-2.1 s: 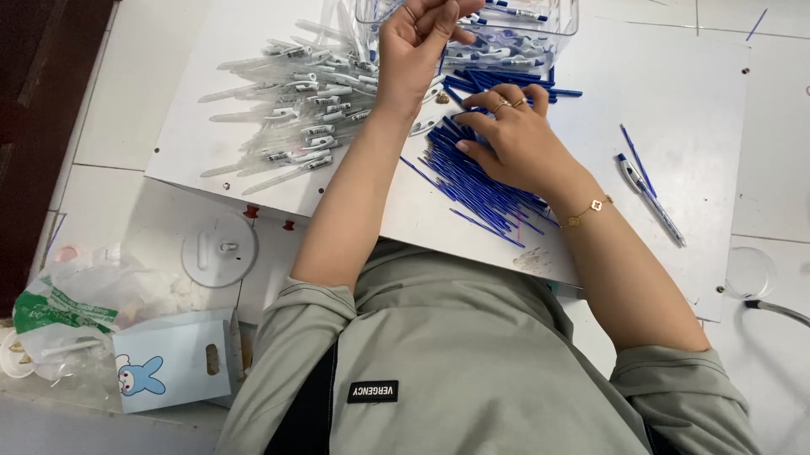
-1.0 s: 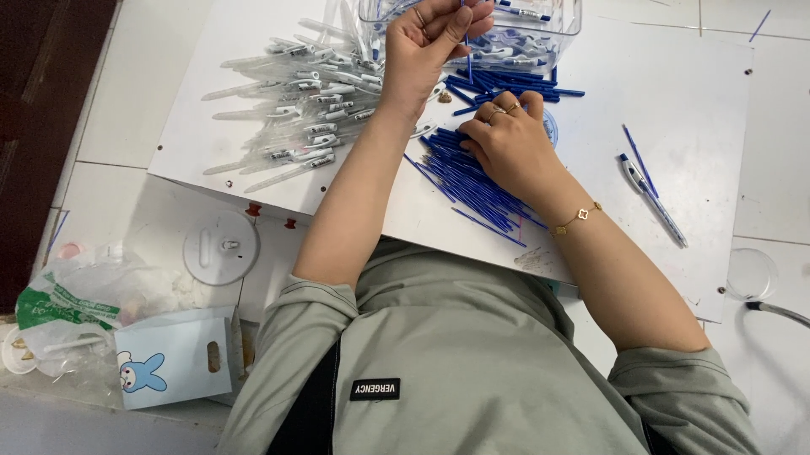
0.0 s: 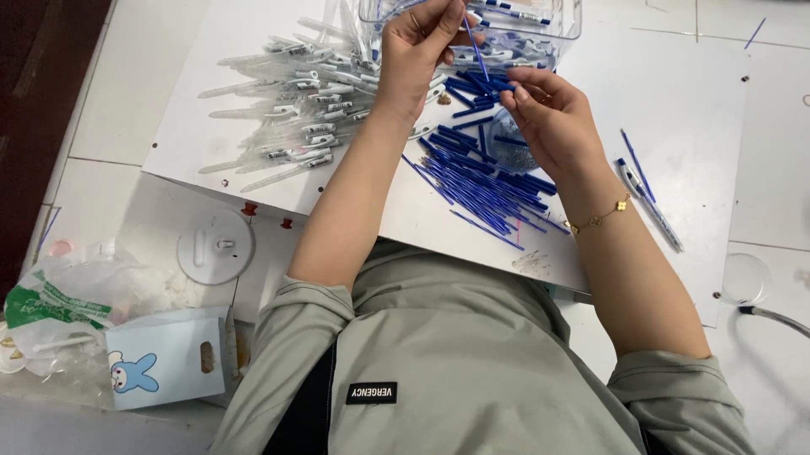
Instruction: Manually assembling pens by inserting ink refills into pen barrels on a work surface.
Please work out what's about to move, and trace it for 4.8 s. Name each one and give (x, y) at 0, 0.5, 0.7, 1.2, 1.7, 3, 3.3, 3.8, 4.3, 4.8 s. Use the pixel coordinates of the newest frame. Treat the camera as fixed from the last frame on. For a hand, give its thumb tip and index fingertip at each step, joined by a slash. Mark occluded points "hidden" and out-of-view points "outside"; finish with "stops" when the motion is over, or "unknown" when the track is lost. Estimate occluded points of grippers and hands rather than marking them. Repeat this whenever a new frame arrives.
thin blue ink refill: (476, 48) (477, 49) (478, 50) (481, 50) (476, 44) (541, 33) (550, 36) (517, 40) (465, 94) (460, 103)
dark blue plunger tube: (501, 86) (499, 79) (498, 80) (500, 78) (500, 76) (544, 57) (556, 50) (538, 61) (501, 97) (501, 103)
clear pen barrel with white clip: hidden hidden hidden hidden hidden hidden (390, 137) (388, 135) (376, 107) (386, 112)
right hand: (514, 91)/(511, 75) (508, 96)/(513, 84) (506, 98)/(511, 85) (512, 90)/(522, 86) (513, 90)/(524, 87) (541, 70)/(539, 55) (558, 58)/(552, 50) (541, 65)/(534, 62) (516, 89)/(505, 93) (507, 98)/(496, 101)

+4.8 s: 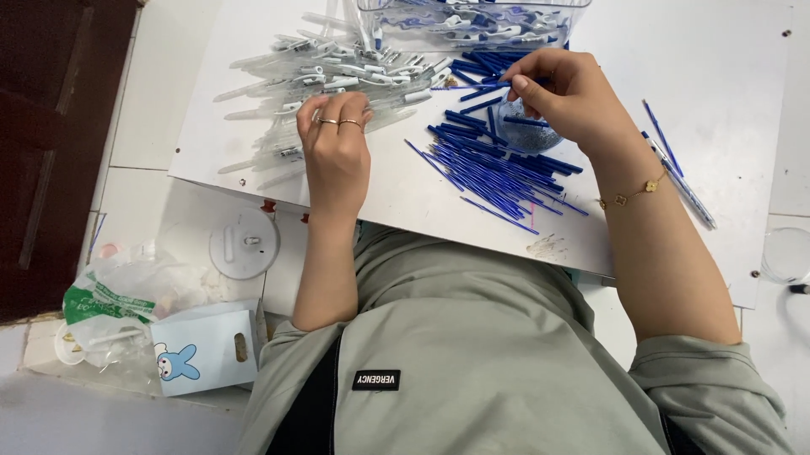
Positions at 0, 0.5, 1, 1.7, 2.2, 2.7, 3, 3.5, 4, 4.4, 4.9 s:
dark blue plunger tube: (509, 83) (511, 83) (512, 83) (513, 86) (512, 90) (512, 106) hidden hidden hidden hidden hidden
clear pen barrel with white clip: (390, 102) (386, 104) (381, 106) (388, 107) (408, 116) (446, 125) (457, 136) (479, 56) hidden hidden hidden
left hand: (358, 106)/(366, 104) (349, 109)/(359, 103) (344, 109)/(353, 104) (354, 112)/(362, 106) (378, 113)/(385, 114) (427, 127)/(431, 131) (443, 138)/(449, 139) (448, 69)/(449, 64) unknown
right hand: (515, 78)/(504, 82) (518, 77)/(508, 82) (518, 78)/(508, 82) (519, 80)/(509, 83) (517, 83)/(505, 88) (488, 104)/(493, 111) (495, 112)/(471, 97) (554, 108)/(563, 22) (537, 77)/(525, 75) (511, 123)/(529, 104) (519, 98)/(523, 106)

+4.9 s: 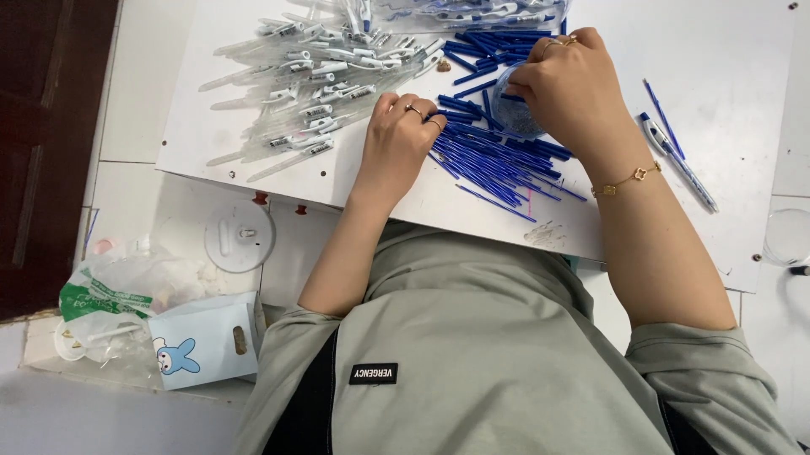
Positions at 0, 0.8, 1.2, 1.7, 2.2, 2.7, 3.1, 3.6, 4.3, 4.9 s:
thin blue ink refill: hidden hidden hidden (481, 101) (420, 120) (417, 144) (425, 135) (424, 134) (400, 148) (399, 96)
left hand: (415, 122)/(440, 118) (437, 123)/(451, 116) (443, 124)/(437, 125) (440, 119)/(438, 116) (369, 115)/(362, 113) (441, 126)/(439, 119) (452, 128)/(455, 118) (447, 123)/(451, 113) (450, 127)/(459, 106) (399, 102)/(417, 101)
right hand: (512, 78)/(517, 86) (519, 93)/(515, 89) (516, 82)/(518, 87) (493, 79)/(514, 102) (492, 63)/(502, 94) (470, 90)/(483, 105) (462, 110)/(470, 111) (459, 112)/(462, 111) (460, 135)/(461, 131) (475, 125)/(470, 98)

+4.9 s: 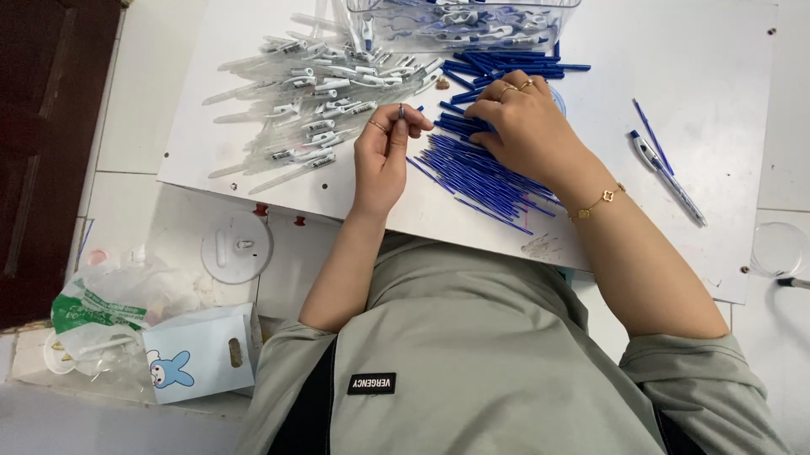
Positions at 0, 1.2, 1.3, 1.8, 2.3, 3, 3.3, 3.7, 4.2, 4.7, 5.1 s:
left hand: (401, 118)/(419, 117) (398, 118)/(405, 103) (398, 119)/(404, 104) (385, 115)/(389, 106) (372, 111)/(380, 103) (377, 113)/(385, 105) stops
right hand: (473, 140)/(468, 115) (475, 129)/(475, 126) (478, 122)/(477, 119) (481, 108)/(466, 100) (486, 102)/(469, 96) (492, 99)/(475, 96) (491, 102)/(475, 99) (493, 104)/(477, 99) (497, 97)/(482, 94) (504, 97)/(479, 95) (494, 102)/(476, 99)

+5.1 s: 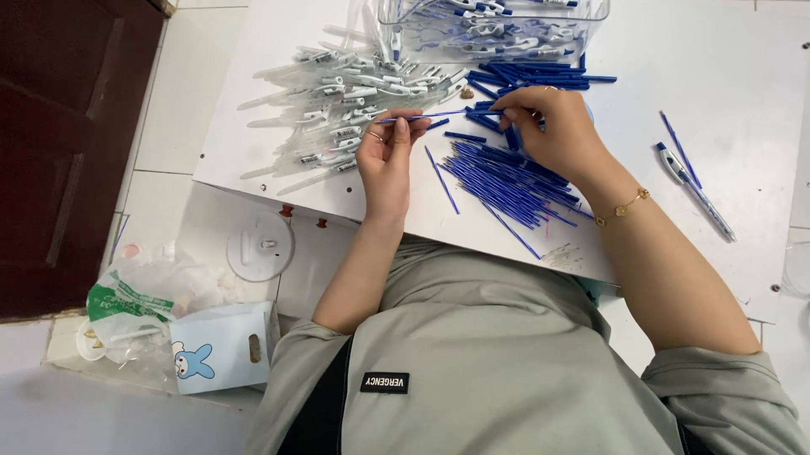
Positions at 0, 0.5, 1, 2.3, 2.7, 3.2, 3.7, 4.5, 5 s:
thin blue ink refill: (424, 116) (421, 119) (425, 122) (438, 100) (437, 105) (456, 102) (457, 101) hidden hidden
dark blue plunger tube: (489, 112) (488, 111) (485, 118) (486, 113) (486, 114) (507, 98) (512, 95) (469, 154) hidden
clear pen barrel with white clip: hidden hidden hidden (333, 146) (393, 129) (386, 120) (389, 122) (432, 155) (449, 120)
left hand: (402, 120)/(410, 115) (401, 121)/(408, 115) (408, 125)/(415, 119) (334, 147)/(330, 142) (394, 134)/(393, 121) (385, 125)/(388, 109) (386, 124)/(391, 111) (438, 154)/(441, 143) (448, 111)/(442, 115)
right hand: (511, 113)/(494, 110) (509, 112)/(492, 108) (507, 117)/(491, 115) (502, 115)/(487, 111) (505, 116)/(490, 113) (536, 94)/(514, 93) (540, 94)/(517, 93) (469, 161)/(462, 143) (485, 134)/(476, 126)

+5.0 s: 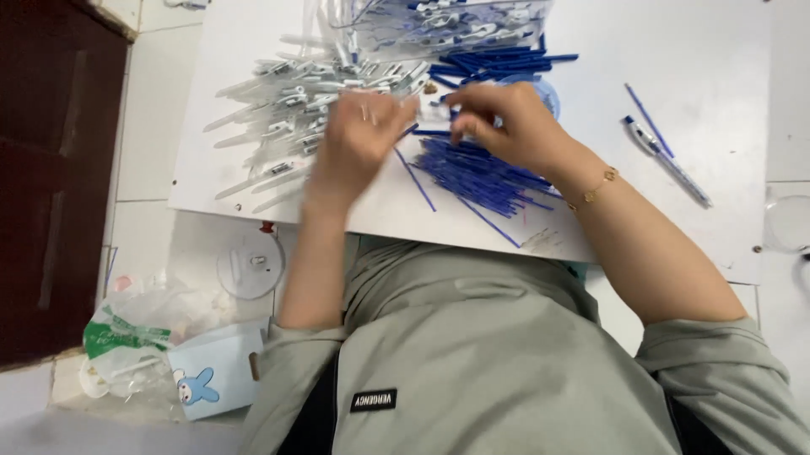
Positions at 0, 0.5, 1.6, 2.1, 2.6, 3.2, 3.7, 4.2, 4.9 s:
thin blue ink refill: hidden hidden hidden hidden (439, 157) (382, 143) (384, 142) (383, 144) (392, 153)
right hand: (452, 121)/(443, 115) (485, 101)/(489, 103) (522, 98)/(525, 91) (527, 104)/(511, 94) (519, 90)/(516, 88) (452, 116)/(448, 128) (438, 125)/(434, 124) (441, 122)/(437, 122) (435, 138)/(432, 136)

